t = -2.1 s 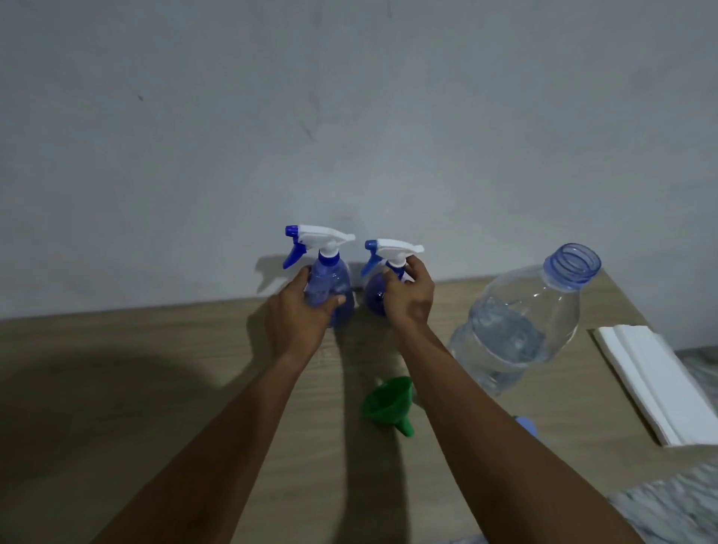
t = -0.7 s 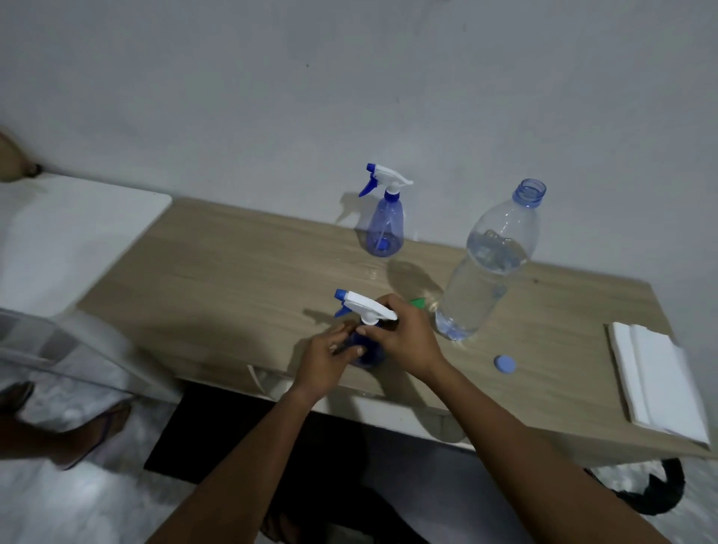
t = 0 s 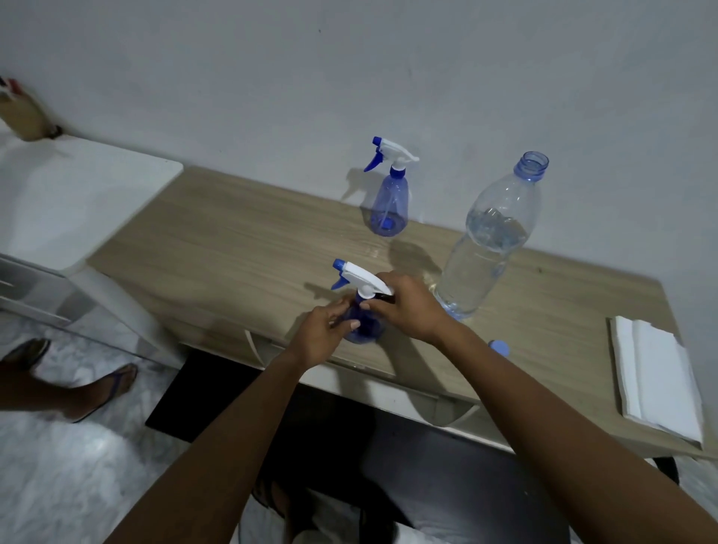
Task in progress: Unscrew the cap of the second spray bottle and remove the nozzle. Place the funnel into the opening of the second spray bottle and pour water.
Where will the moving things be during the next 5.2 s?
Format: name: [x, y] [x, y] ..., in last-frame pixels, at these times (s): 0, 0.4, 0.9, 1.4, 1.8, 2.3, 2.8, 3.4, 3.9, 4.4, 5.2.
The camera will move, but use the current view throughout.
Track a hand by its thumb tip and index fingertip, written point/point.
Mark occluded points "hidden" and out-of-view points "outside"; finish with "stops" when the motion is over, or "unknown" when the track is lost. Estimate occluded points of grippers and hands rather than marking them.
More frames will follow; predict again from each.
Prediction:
round blue spray bottle: [363, 323] [364, 322] [366, 318] [360, 317] [352, 312] [355, 308] [385, 315] [415, 319] [424, 321] [411, 320] [398, 314]
white and blue spray nozzle: [361, 279] [360, 279] [376, 243] [351, 238] [342, 266] [346, 272] stops
large clear water bottle: [489, 239] [489, 239] [489, 239] [489, 239] [489, 239] [489, 239] [489, 240] [572, 243] [555, 342] [552, 244] [543, 244]
left hand: [352, 323]/[357, 300] [353, 324]/[358, 301] [354, 323]/[359, 298] [350, 324]/[354, 299] [344, 317]/[346, 294] [355, 321]/[352, 295] [389, 321]/[382, 301] [415, 327]/[414, 312] [425, 321]/[425, 320] [411, 322]/[410, 306] [399, 316]/[393, 297]
right hand: [364, 306]/[368, 300] [359, 305]/[368, 292] [374, 275]/[370, 266] [359, 259]/[360, 245] [352, 281]/[355, 267] [396, 254]/[402, 248] [459, 257]/[511, 223] [545, 253]/[594, 226] [536, 334]/[550, 282] [528, 244]/[590, 212] [466, 295]/[484, 287]

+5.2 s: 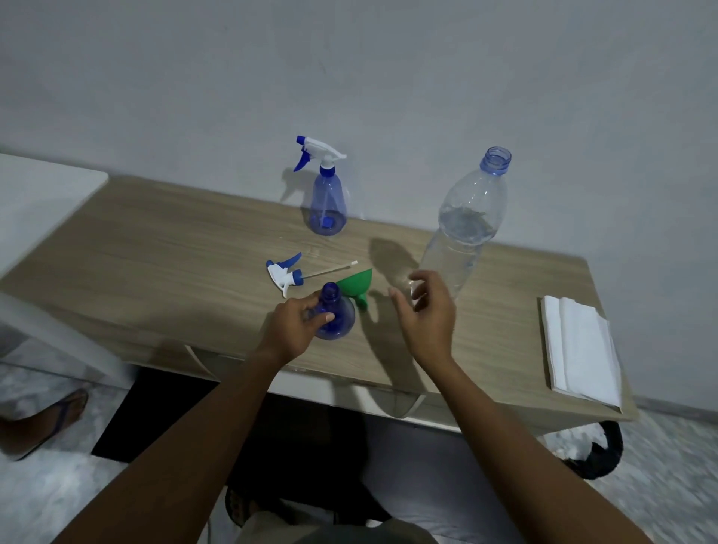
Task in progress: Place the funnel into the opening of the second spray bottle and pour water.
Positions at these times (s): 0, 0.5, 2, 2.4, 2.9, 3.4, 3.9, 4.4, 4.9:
round blue spray bottle: [333, 313] [328, 314] [353, 306] [362, 298] [358, 307] stops
large clear water bottle: [463, 232] [463, 232] [452, 230] [495, 212] [452, 306] [463, 348] [470, 355] [473, 356] [480, 361]
left hand: [333, 316]/[328, 297] [323, 318]/[323, 298] [353, 303]/[353, 292] [360, 295]/[361, 286] [356, 305]/[355, 299] stops
right hand: [393, 289]/[409, 279] [353, 288]/[363, 286] [416, 230]/[483, 201] [464, 211]/[527, 181] [428, 298]/[449, 245] [432, 332]/[424, 285] [430, 339]/[417, 292] [428, 336]/[416, 296] [432, 336]/[419, 300]

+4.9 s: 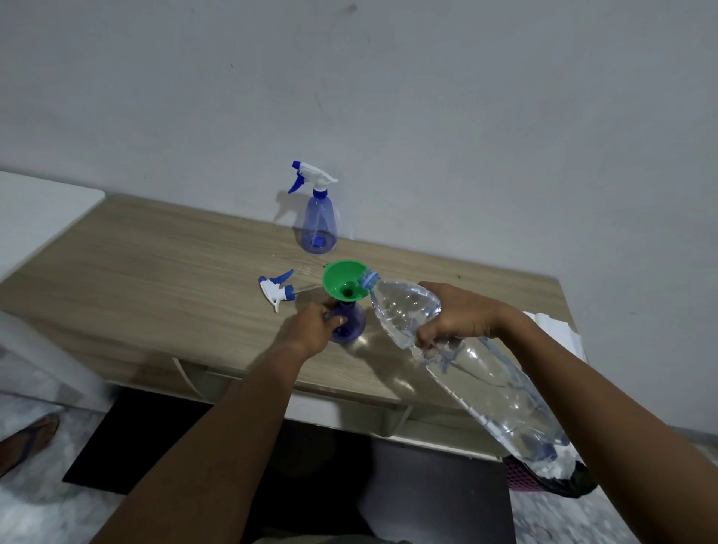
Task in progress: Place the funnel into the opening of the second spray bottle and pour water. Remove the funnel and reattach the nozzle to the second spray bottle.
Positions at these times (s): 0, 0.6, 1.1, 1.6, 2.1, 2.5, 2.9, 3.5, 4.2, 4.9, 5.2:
round blue spray bottle: [348, 321] [348, 321] [349, 321] [348, 321] [348, 321] [339, 327] [336, 329] [337, 348] [322, 334] [286, 324] [256, 319]
green plastic funnel: [346, 282] [346, 282] [346, 282] [346, 282] [346, 282] [346, 282] [346, 282] [340, 301] [370, 326] [379, 323] [379, 323]
large clear water bottle: [462, 366] [465, 367] [467, 367] [465, 366] [436, 285] [435, 242] stops
left hand: [344, 319]/[341, 310] [342, 320]/[337, 316] [344, 318]/[342, 311] [343, 318]/[341, 312] [345, 318]/[344, 307] [337, 325]/[337, 311] [335, 325]/[327, 320] [335, 341]/[333, 342] [317, 334]/[314, 319] [282, 326]/[279, 312] [252, 322]/[253, 307]
right hand: [417, 342]/[406, 310] [419, 342]/[408, 313] [420, 341]/[408, 311] [420, 343]/[407, 309] [418, 281]/[439, 237] [415, 237]/[460, 211] [415, 248]/[470, 227] [339, 334]/[344, 290] [366, 327]/[375, 326] [325, 296]/[334, 280] [285, 300]/[281, 295]

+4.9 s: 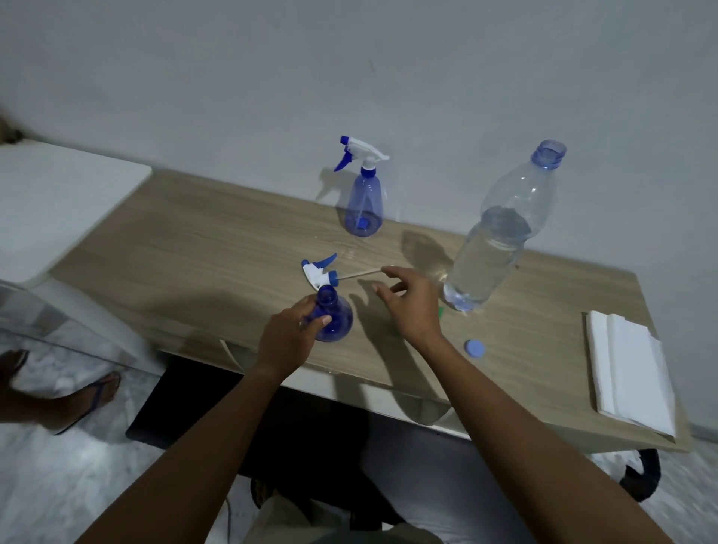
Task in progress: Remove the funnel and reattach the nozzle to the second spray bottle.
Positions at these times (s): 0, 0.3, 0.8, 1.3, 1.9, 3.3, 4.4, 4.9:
round blue spray bottle: [331, 315] [301, 308] [295, 300] [317, 294] stops
white and blue spray nozzle: [319, 274] [317, 272] [327, 234] [347, 174] [322, 250] [326, 257] stops
left hand: [328, 318]/[324, 301] [297, 312]/[298, 295] [289, 302]/[296, 286] [309, 293]/[318, 280] [312, 296]/[316, 291] [313, 297]/[319, 287] [312, 294]/[318, 277] [313, 295]/[317, 279]
right hand: [373, 287]/[383, 270] [330, 288]/[325, 282] [324, 254]/[324, 237] [320, 206]/[327, 187] [309, 271]/[312, 257] [311, 278]/[325, 267] [322, 278]/[317, 256] [323, 283]/[328, 269]

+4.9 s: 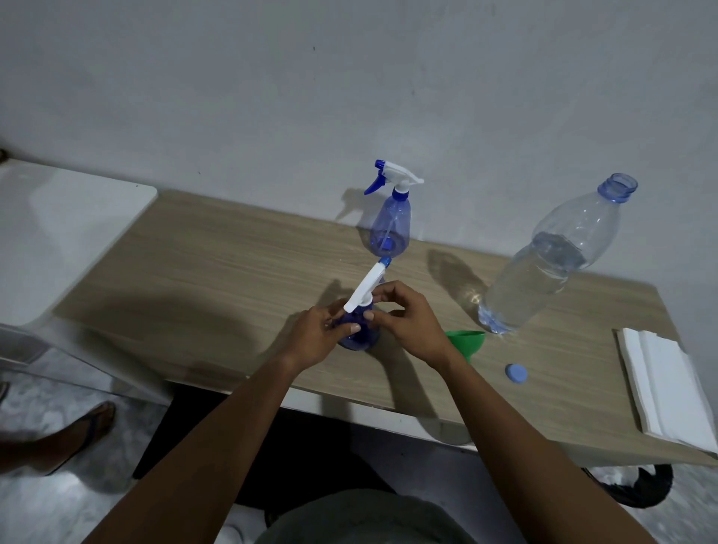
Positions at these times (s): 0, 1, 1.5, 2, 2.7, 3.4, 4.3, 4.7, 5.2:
round blue spray bottle: [359, 330] [356, 328] [357, 328] [357, 331] [358, 329] [359, 327] [365, 332] [364, 359] [374, 408]
white and blue spray nozzle: [367, 286] [364, 285] [368, 285] [369, 285] [369, 284] [371, 283] [376, 287] [381, 297] [377, 328]
left hand: [355, 327]/[357, 309] [356, 325]/[360, 307] [356, 326]/[357, 312] [354, 327]/[357, 316] [357, 325]/[358, 310] [355, 326]/[359, 309] [361, 329]/[365, 312] [366, 357]/[366, 332] [372, 397]/[374, 385]
right hand: [367, 315]/[371, 300] [364, 310]/[359, 292] [367, 313]/[369, 294] [349, 312]/[363, 296] [351, 311]/[364, 295] [360, 310]/[362, 295] [368, 315]/[365, 300] [368, 332]/[369, 318] [366, 349]/[375, 329]

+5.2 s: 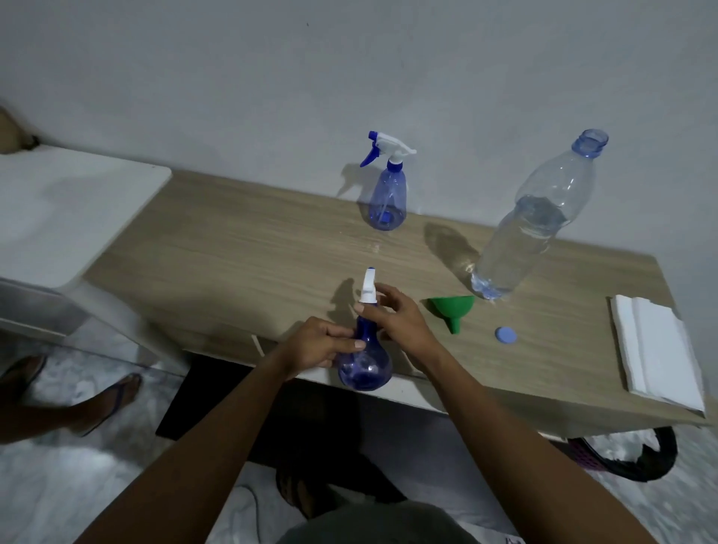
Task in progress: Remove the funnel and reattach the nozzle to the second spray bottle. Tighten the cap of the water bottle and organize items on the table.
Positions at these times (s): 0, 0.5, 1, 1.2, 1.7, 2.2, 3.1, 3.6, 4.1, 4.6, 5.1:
round blue spray bottle: [365, 359] [370, 357] [371, 354] [370, 354] [369, 350] [371, 328] [429, 231] [431, 211] stops
white and blue spray nozzle: [368, 287] [372, 284] [373, 280] [372, 280] [371, 276] [380, 255] [439, 188] [438, 170] stops
small blue bottle cap: [506, 334] [506, 334] [506, 334] [506, 334] [506, 334] [506, 334] hidden hidden hidden [508, 335] [591, 227]
left hand: [363, 349]/[365, 341] [369, 345]/[372, 337] [370, 340]/[371, 334] [369, 339]/[367, 335] [369, 334]/[367, 330] [372, 311]/[372, 304] [417, 235]/[413, 225] [422, 223]/[422, 210] [461, 258]/[455, 235] [536, 256]/[510, 223] [555, 228]/[526, 183]
right hand: [356, 305]/[367, 290] [361, 299]/[362, 296] [361, 296]/[361, 292] [360, 296]/[361, 294] [360, 292]/[362, 290] [370, 276]/[378, 279] [432, 228]/[441, 215] [440, 211]/[452, 200] [496, 294]/[499, 279] [502, 341]/[505, 328] [583, 232]/[594, 217]

